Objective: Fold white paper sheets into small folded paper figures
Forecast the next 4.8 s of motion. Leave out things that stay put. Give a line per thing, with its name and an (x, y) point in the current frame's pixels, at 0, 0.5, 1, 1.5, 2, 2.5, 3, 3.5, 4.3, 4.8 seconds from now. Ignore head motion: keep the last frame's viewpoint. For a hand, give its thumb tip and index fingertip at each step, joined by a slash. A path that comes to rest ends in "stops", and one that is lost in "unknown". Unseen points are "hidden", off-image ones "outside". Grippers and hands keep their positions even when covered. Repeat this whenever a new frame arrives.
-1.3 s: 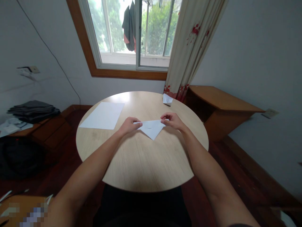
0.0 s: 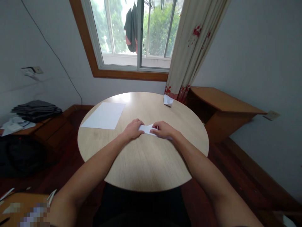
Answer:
folded white paper triangle: (150, 130) (159, 135) (159, 145) (158, 139) (160, 136) (161, 136) (162, 138) stops
left hand: (143, 132)/(144, 126) (145, 130)/(147, 130) (145, 132)/(148, 131) (143, 119)/(144, 124) (144, 126)/(146, 125) (147, 122)/(147, 126) (148, 129)/(147, 132) (149, 129)/(148, 133) (150, 132)/(148, 134) (148, 132)/(147, 135)
right hand: (152, 131)/(153, 131) (152, 128)/(150, 127) (153, 137)/(150, 132) (154, 131)/(148, 126) (151, 126)/(148, 123) (152, 126)/(150, 125) (153, 128)/(150, 128) (149, 129)/(149, 130) (152, 130)/(151, 131) (153, 130)/(152, 132)

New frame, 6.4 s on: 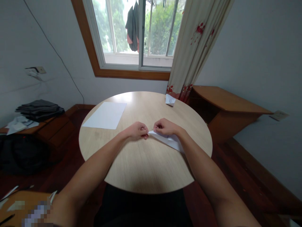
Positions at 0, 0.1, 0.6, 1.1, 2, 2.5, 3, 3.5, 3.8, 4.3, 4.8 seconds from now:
folded white paper triangle: (167, 141) (167, 140) (167, 141) (165, 140) (153, 131) (148, 140) (146, 141) (147, 141) (148, 142) (151, 143) (149, 145)
left hand: (148, 133)/(147, 135) (148, 133)/(147, 135) (149, 134)/(149, 135) (151, 135)/(150, 137) (147, 138)/(142, 141) (148, 130)/(147, 127) (147, 127)/(146, 127) (149, 127)/(149, 125) stops
right hand: (156, 131)/(156, 133) (156, 131)/(156, 133) (155, 132)/(154, 134) (155, 131)/(154, 131) (166, 126)/(162, 121) (160, 127)/(156, 127) (157, 125)/(152, 125) (155, 124)/(152, 124) (154, 124)/(152, 123) (153, 124)/(151, 123) (151, 118)/(151, 122)

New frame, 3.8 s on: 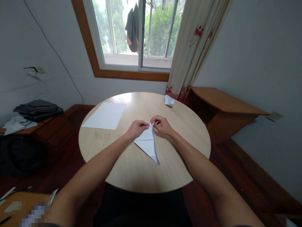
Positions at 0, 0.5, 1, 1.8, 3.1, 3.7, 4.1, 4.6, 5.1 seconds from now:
left hand: (149, 127)/(150, 126) (149, 128)/(150, 128) (150, 131)/(149, 126) (150, 131)/(150, 128) (149, 130)/(146, 134) (150, 131)/(148, 135) (149, 131)/(146, 135) stops
right hand: (154, 124)/(151, 124) (153, 124)/(151, 123) (151, 119)/(150, 122) (150, 129)/(149, 126) (153, 130)/(151, 125) (155, 130)/(153, 124) (155, 130)/(154, 125) (153, 120)/(153, 122) (152, 129)/(151, 126)

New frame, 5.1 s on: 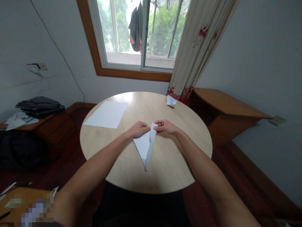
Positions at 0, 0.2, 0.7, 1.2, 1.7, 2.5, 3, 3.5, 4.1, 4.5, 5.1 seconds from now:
folded white paper triangle: (146, 144) (147, 139) (153, 118) (155, 115) (155, 114) (158, 112) (157, 110) (155, 110) (154, 117) (149, 120) (143, 127)
left hand: (150, 128)/(147, 133) (149, 123)/(148, 126) (151, 126)/(143, 114) (151, 124)/(145, 114) (152, 123)/(147, 117) (149, 119)/(143, 118) (147, 116)/(145, 118) (143, 115)/(140, 112) (145, 123)/(143, 124) (137, 115)/(140, 113) (144, 127)/(144, 122)
right hand: (153, 129)/(153, 126) (155, 125)/(156, 124) (163, 113)/(165, 114) (161, 114)/(162, 114) (162, 114)/(163, 115) (166, 112)/(167, 113) (165, 111)/(165, 112) (168, 110)/(169, 112) (165, 118)/(166, 118) (158, 125)/(155, 125) unknown

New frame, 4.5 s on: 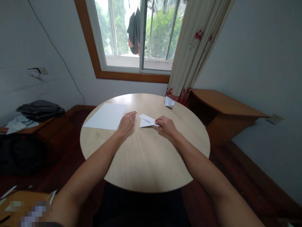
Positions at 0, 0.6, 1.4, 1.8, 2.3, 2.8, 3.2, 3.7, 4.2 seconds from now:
folded white paper triangle: (147, 121) (142, 128) (140, 126) (140, 124) (140, 124) (140, 122) stops
left hand: (135, 117)/(138, 114) (143, 128)/(143, 123) (141, 126)/(142, 121) (145, 132)/(145, 126) unknown

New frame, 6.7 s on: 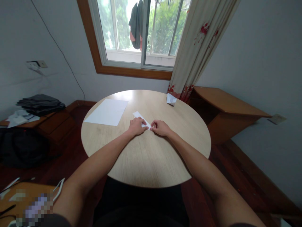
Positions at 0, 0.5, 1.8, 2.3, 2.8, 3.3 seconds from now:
folded white paper triangle: (141, 120) (148, 124) (152, 136) (150, 138) stops
left hand: (148, 127)/(145, 125) (150, 131)/(151, 128) (156, 140)/(159, 134) (155, 134)/(156, 131) (155, 134)/(157, 128) (156, 134)/(158, 128)
right hand: (151, 129)/(152, 128) (156, 121)/(157, 122) (162, 127)/(160, 124) (156, 125)/(155, 125) (157, 126)/(156, 126) (159, 126)/(157, 127)

